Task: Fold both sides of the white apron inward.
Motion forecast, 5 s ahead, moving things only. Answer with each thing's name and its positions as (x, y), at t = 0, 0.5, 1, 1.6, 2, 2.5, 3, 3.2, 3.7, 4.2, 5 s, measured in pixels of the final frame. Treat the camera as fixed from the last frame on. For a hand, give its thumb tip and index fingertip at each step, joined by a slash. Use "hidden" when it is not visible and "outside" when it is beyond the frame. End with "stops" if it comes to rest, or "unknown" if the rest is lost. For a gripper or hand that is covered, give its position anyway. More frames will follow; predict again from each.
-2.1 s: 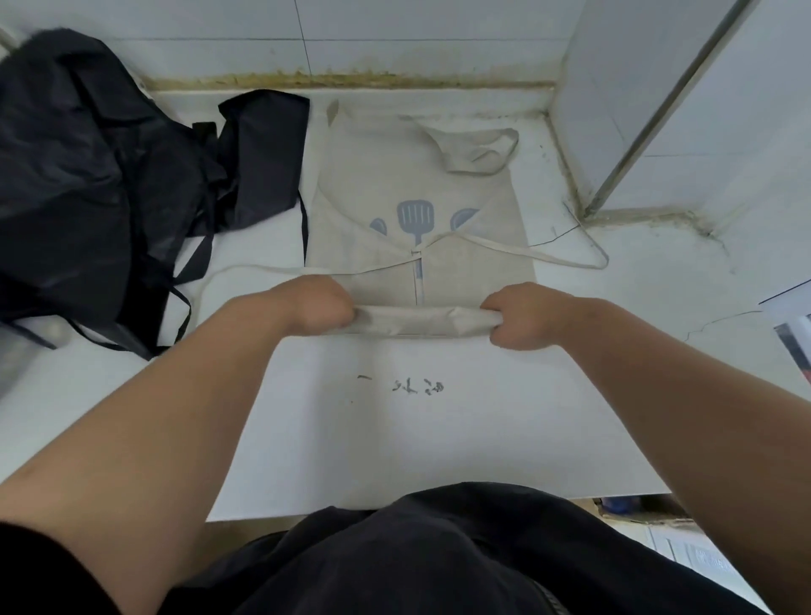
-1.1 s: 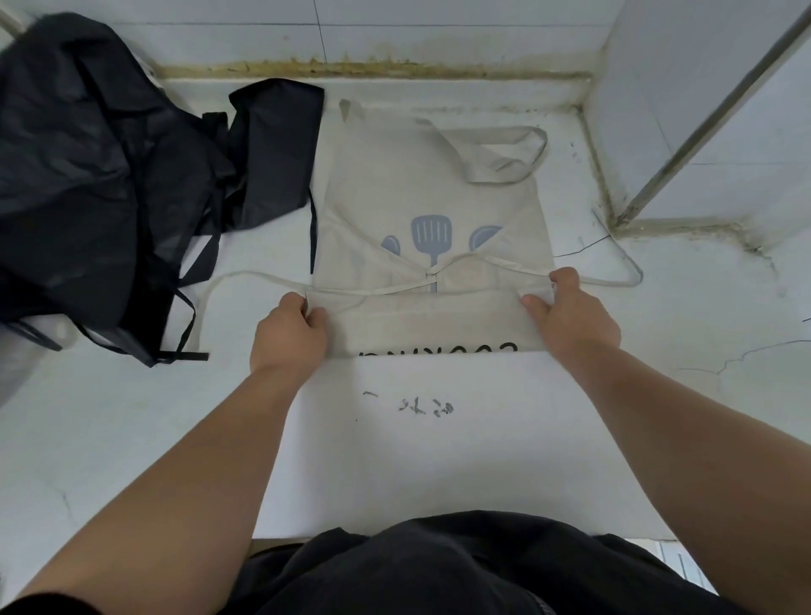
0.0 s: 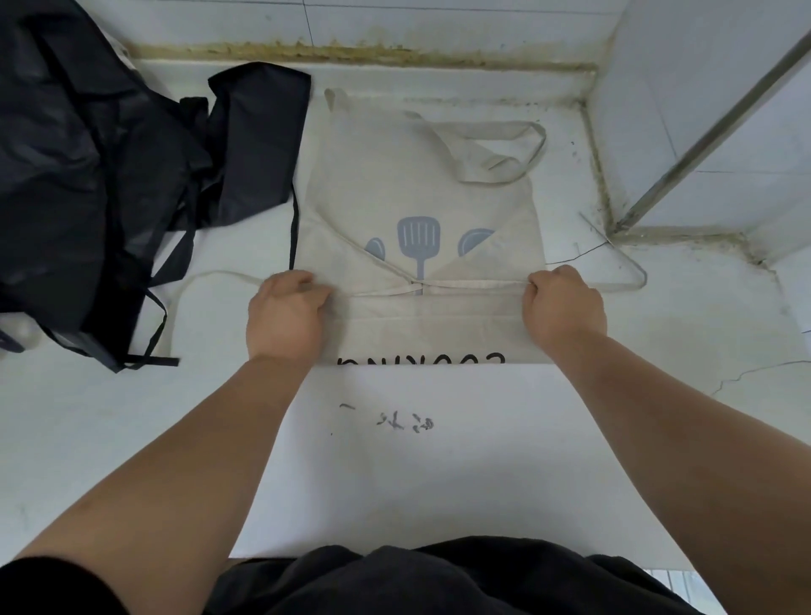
white apron: (419, 243) (424, 246) (424, 243) (424, 243) (422, 242) (422, 220) (425, 217) (424, 214) (425, 225) (418, 307) (415, 362)
left hand: (308, 308)/(322, 294) (394, 349)/(375, 291) (389, 344)/(370, 297) (419, 324)/(398, 288) (393, 331)/(374, 287) (355, 304)/(348, 304) (352, 254)/(360, 228) (427, 286)/(429, 249) (413, 324)/(402, 257) (398, 405)/(396, 341) (340, 314)/(342, 295)
right hand: (536, 285)/(534, 284) (456, 383)/(463, 290) (451, 371)/(461, 289) (450, 371)/(461, 288) (453, 363)/(459, 288) (460, 287)/(491, 297) (487, 231)/(490, 228) (437, 265)/(438, 242) (445, 313)/(470, 253) (436, 399)/(464, 332) (509, 288)/(525, 289)

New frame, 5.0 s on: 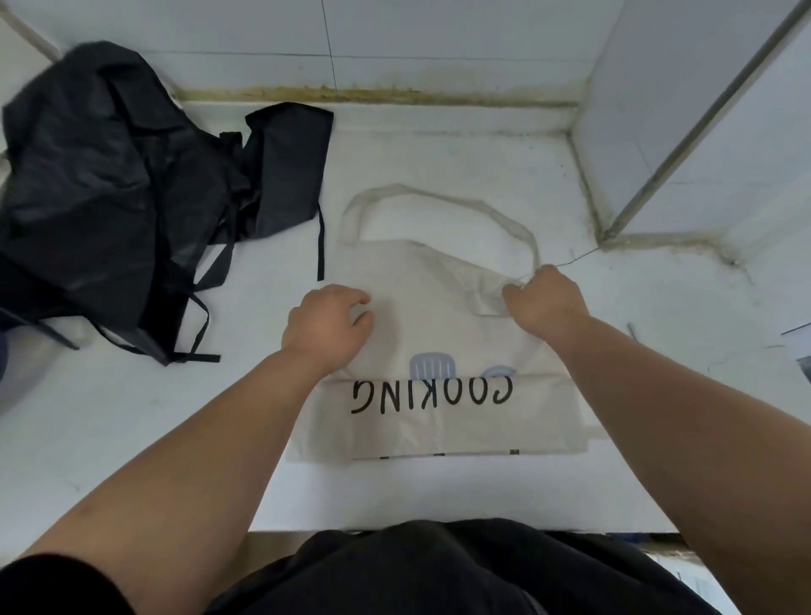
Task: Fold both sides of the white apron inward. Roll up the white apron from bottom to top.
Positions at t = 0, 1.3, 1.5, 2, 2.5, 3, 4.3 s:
white apron: (433, 355) (431, 348) (430, 348) (433, 340) (428, 316) (424, 314) (423, 300)
left hand: (367, 311)/(366, 297) (375, 301)/(387, 288) (406, 379)/(406, 387) (393, 445)/(416, 384) (355, 352)/(344, 354) (437, 391)/(417, 325) (412, 334)/(386, 269)
right hand: (515, 286)/(529, 289) (462, 296)/(460, 286) (437, 382)/(456, 380) (445, 418)/(462, 408) (511, 343)/(514, 342) (437, 386)/(445, 314) (440, 341)/(444, 267)

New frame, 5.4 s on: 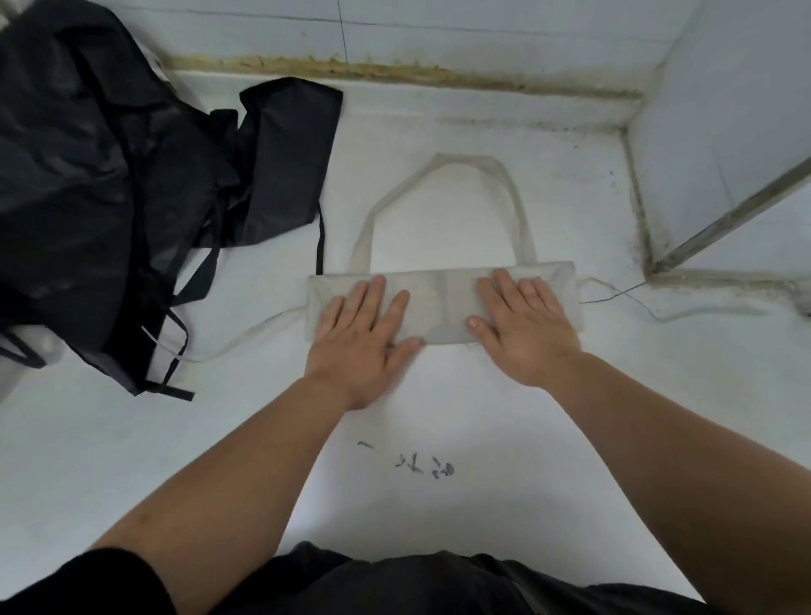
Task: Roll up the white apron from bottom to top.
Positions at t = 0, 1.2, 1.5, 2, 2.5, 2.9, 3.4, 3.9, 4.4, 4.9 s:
white apron: (444, 304) (459, 315) (460, 313) (470, 310) (451, 311) (458, 312) (446, 319) stops
left hand: (413, 333)/(400, 285) (374, 337)/(376, 296) (430, 325)/(398, 272) (427, 323)/(407, 282) (429, 322)/(408, 279) (448, 320)/(445, 308) (434, 294)/(437, 296) (445, 287)/(461, 289) (442, 285)/(455, 305) (439, 288)/(459, 292)
right hand: (472, 314)/(481, 275) (483, 323)/(497, 280) (484, 323)/(498, 280) (550, 275)/(586, 306) (510, 356)/(495, 323) (464, 329)/(464, 282) (441, 315)/(429, 318) (467, 264)/(467, 280) (462, 284)/(445, 300) (436, 286)/(459, 317)

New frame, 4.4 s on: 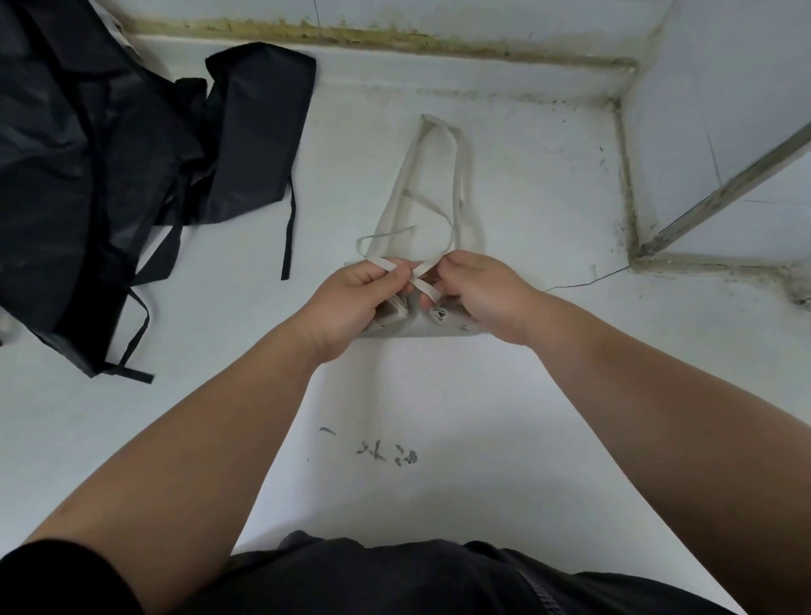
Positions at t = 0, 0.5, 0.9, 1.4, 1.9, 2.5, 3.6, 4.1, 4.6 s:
left hand: (410, 267)/(421, 288) (406, 270)/(427, 273) (412, 282)/(419, 284) (414, 273)/(424, 272) (399, 267)/(404, 280) (354, 276)/(362, 283) (421, 286)/(402, 310) (402, 286)/(388, 304) (400, 290)/(390, 291)
right hand: (432, 266)/(413, 282) (402, 268)/(426, 300) (401, 292)/(426, 308) (403, 292)/(424, 301) (434, 262)/(454, 242) (467, 289)/(457, 291) (438, 304)/(453, 325) (470, 297)/(490, 311) (436, 303)/(455, 313)

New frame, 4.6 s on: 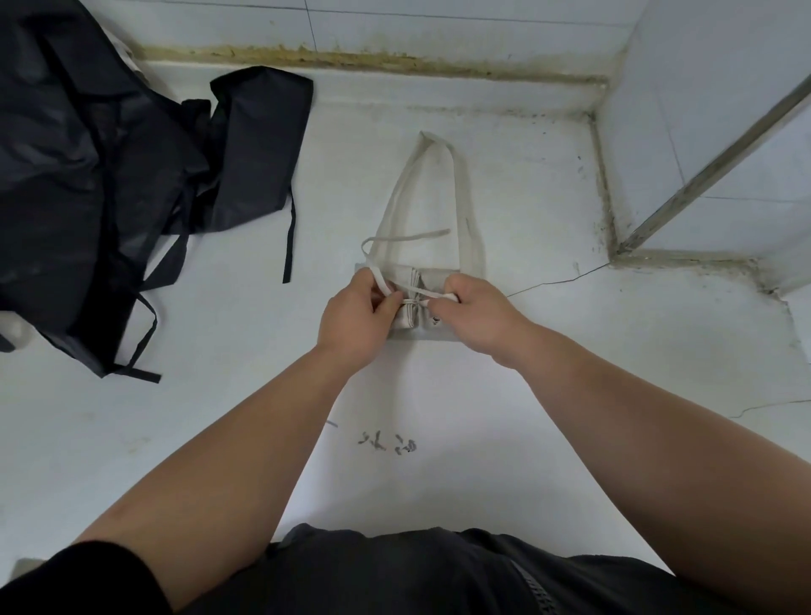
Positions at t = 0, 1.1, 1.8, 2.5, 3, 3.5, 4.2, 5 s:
white apron: (417, 306) (424, 304) (409, 296) (423, 279) (415, 286) (427, 286) (426, 288) (423, 301)
left hand: (396, 289)/(387, 290) (370, 289)/(363, 299) (346, 291)/(352, 286) (333, 248)/(345, 274) (359, 255)/(335, 271) (384, 245)/(361, 252) (409, 290)/(380, 259) (410, 269)/(410, 268)
right hand: (430, 300)/(448, 307) (498, 307)/(493, 299) (453, 325)/(467, 269) (489, 247)/(521, 286) (463, 278)/(483, 289) (440, 236)/(464, 249) (429, 309)/(462, 272) (441, 264)/(426, 248)

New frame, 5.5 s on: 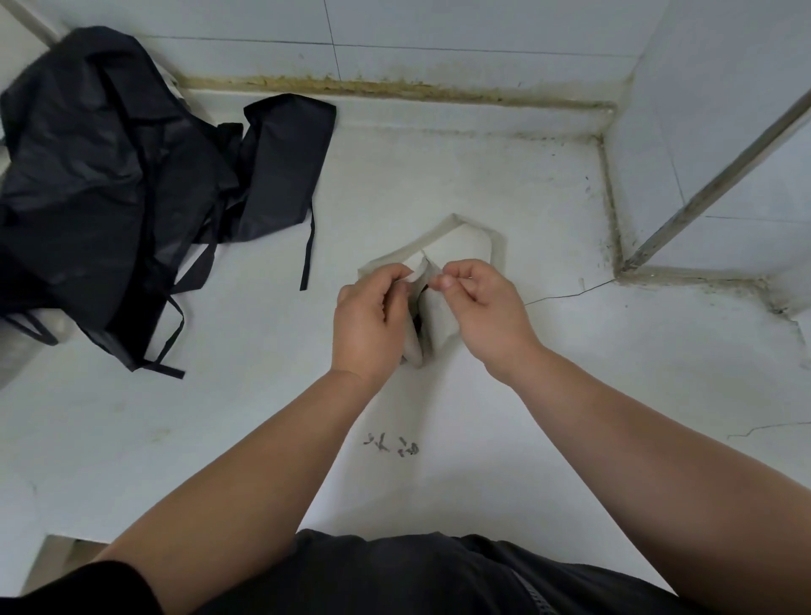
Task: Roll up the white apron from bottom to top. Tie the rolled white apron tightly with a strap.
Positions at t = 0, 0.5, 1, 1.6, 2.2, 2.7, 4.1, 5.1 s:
white apron: (422, 317) (416, 330) (410, 344) (410, 338) (419, 319) (425, 305) (413, 315) (410, 332)
left hand: (400, 279)/(414, 274) (410, 292)/(426, 290) (405, 287)/(417, 308) (410, 291)/(422, 280) (357, 299)/(380, 306) (380, 262)/(386, 274) (392, 281)/(404, 275) (406, 305)/(405, 300)
right hand: (440, 274)/(439, 273) (419, 293)/(405, 293) (412, 282)/(409, 314) (421, 301)/(400, 280) (463, 288)/(473, 292) (450, 262)/(471, 259) (422, 269)/(427, 300) (418, 284)/(420, 309)

